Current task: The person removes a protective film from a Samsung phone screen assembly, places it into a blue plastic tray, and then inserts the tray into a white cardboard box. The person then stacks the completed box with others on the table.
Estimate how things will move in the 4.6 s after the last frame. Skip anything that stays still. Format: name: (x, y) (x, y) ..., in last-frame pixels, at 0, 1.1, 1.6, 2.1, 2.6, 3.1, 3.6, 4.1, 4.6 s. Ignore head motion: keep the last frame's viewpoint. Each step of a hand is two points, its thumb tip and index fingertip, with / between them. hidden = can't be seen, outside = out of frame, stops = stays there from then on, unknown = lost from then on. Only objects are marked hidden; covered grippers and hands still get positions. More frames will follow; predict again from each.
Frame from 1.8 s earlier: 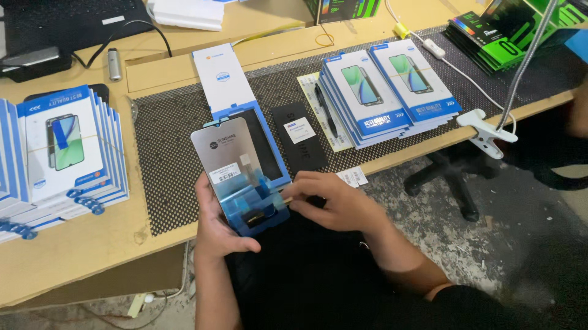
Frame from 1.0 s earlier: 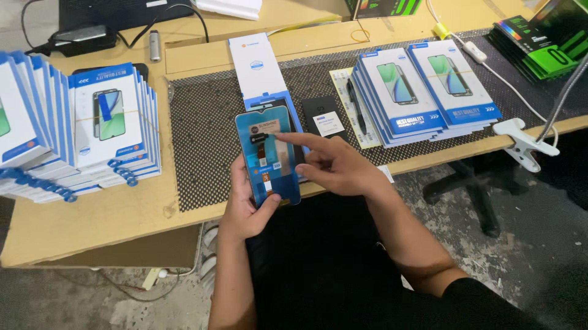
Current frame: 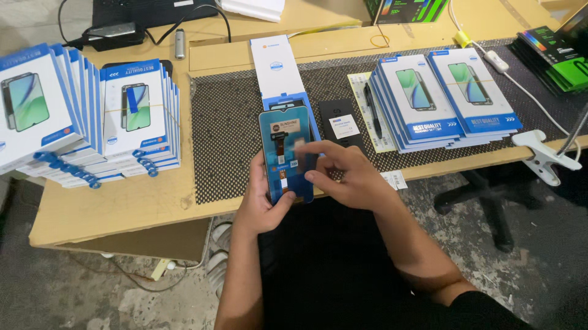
phone screen assembly: (287, 155) (271, 139) (296, 130) (293, 122) (293, 126) (291, 132) stops
small white card: (345, 126) (345, 126) (345, 126) (345, 126) (345, 126) (345, 126) (345, 126) (345, 126) (339, 147)
left hand: (292, 193)/(274, 149) (277, 171)/(259, 135) (285, 165)/(277, 137) (281, 155)/(270, 130) (282, 154)/(284, 139) (282, 164)/(287, 145) (282, 161)/(287, 145) (287, 164)/(293, 151) (291, 165)/(292, 155)
right hand: (309, 173)/(297, 150) (282, 185)/(284, 149) (312, 169)/(308, 145) (306, 170)/(331, 127) (302, 182)/(304, 145) (298, 192)/(301, 162) (298, 191)/(300, 163) (330, 172)/(320, 140) (344, 168)/(337, 144)

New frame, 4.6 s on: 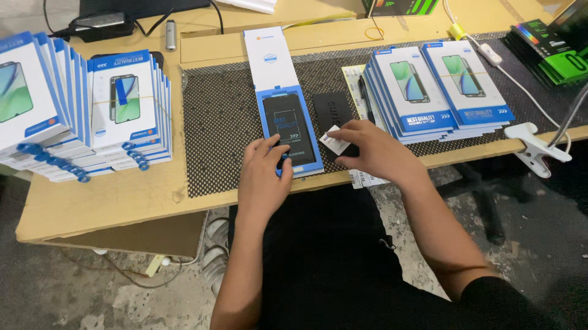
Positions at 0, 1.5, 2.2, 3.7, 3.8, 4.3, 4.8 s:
white and blue flip-lid box: (279, 93) (279, 93) (279, 93) (280, 92) (279, 92) (288, 123) (291, 130)
small white card: (334, 140) (284, 136) (286, 136) hidden hidden hidden hidden
black insert card: (335, 119) (333, 124) (311, 100) (292, 129) (290, 130) (295, 156) hidden
left hand: (286, 158)/(288, 148) (298, 162)/(291, 147) (305, 157)/(280, 123) (302, 170)/(290, 146) (301, 170)/(289, 146) (299, 173)/(257, 129) (297, 178)/(283, 151)
right hand: (339, 162)/(332, 138) (339, 158)/(336, 138) (328, 124)/(322, 115) (288, 110)/(295, 76) (292, 108)/(298, 76) (313, 146)/(304, 107) (317, 172)/(312, 147)

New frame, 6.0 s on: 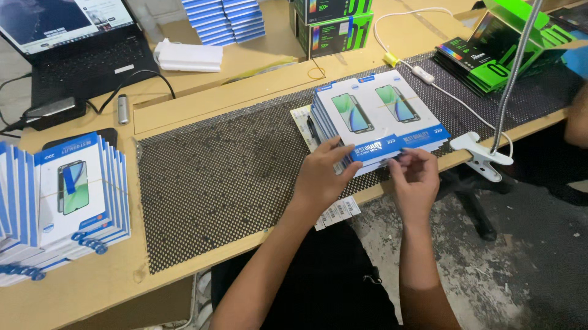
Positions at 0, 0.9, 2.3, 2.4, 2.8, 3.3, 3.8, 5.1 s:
white and blue flip-lid box: (356, 117) (355, 118) (295, 128) (275, 139) (226, 169) (235, 187) (237, 193) (218, 185)
stack of white and blue boxes: (352, 124) (352, 124) (296, 131) (278, 141) (226, 158) (233, 160) (235, 164) (224, 156)
white and blue box with blue tape: hidden hidden hidden hidden (196, 96) (211, 113) (212, 116) (270, 183)
left hand: (359, 163)/(353, 146) (351, 127)/(324, 122) (286, 158)/(266, 123) (269, 174)/(247, 135) (231, 213)/(189, 159) (231, 216)/(191, 163) (249, 202)/(187, 162) (227, 191)/(199, 163)
right hand: (390, 159)/(407, 152) (374, 177)/(378, 173) (374, 173)/(363, 155) (345, 163)/(325, 144) (255, 198)/(252, 139) (252, 204)/(244, 156) (271, 148)/(250, 108) (296, 162)/(286, 146)

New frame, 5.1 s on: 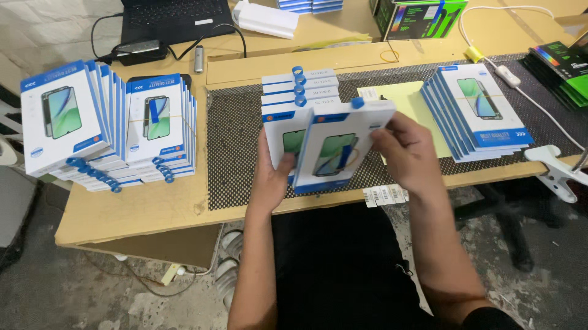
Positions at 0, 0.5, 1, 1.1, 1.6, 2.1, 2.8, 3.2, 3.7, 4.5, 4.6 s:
stack of white and blue boxes: (294, 117) (306, 126) (305, 128) (303, 126) (305, 129) (303, 123) stops
white and blue box with blue tape: (338, 149) (311, 149) (310, 149) (308, 147) (308, 150) (306, 145) stops
rubber band: (348, 157) (327, 157) (324, 156) (322, 154) hidden hidden (324, 150) (323, 154) (321, 152) (317, 171) (328, 158)
left hand: (296, 149)/(272, 118) (323, 169)/(277, 117) (319, 165)/(271, 116) (322, 163)/(270, 112) (309, 158)/(268, 113) (317, 166)/(270, 116) (317, 171)/(270, 116) (319, 175)/(269, 115) (318, 156)/(255, 104) (320, 152)/(260, 105) (320, 153)/(261, 106)
right hand: (370, 134)/(363, 116) (343, 133)/(351, 113) (327, 138)/(317, 120) (325, 139)/(317, 118) (328, 144)/(318, 122) (325, 138)/(314, 115) (319, 158)/(319, 160) (320, 158)/(323, 160) (329, 150)/(335, 149) (324, 171)/(327, 169) (334, 176)/(333, 156)

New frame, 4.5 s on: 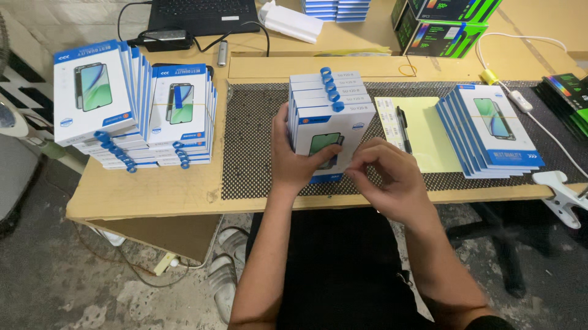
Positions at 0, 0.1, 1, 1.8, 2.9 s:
stack of white and blue boxes: (329, 124) (328, 124) (362, 147) (346, 133) (328, 127)
white and blue box with blue tape: (331, 145) (330, 145) (370, 163) (354, 155) (332, 149)
rubber band: (338, 171) (350, 159) (333, 119) (317, 98) (340, 147)
left hand: (339, 153)/(286, 102) (339, 154)/(287, 103) (374, 168)/(329, 123) (353, 165)/(302, 121) (341, 156)/(289, 108)
right hand: (344, 171)/(349, 169) (354, 177)/(355, 157) (335, 109)/(376, 122) (329, 93)/(359, 102) (339, 62)/(326, 70)

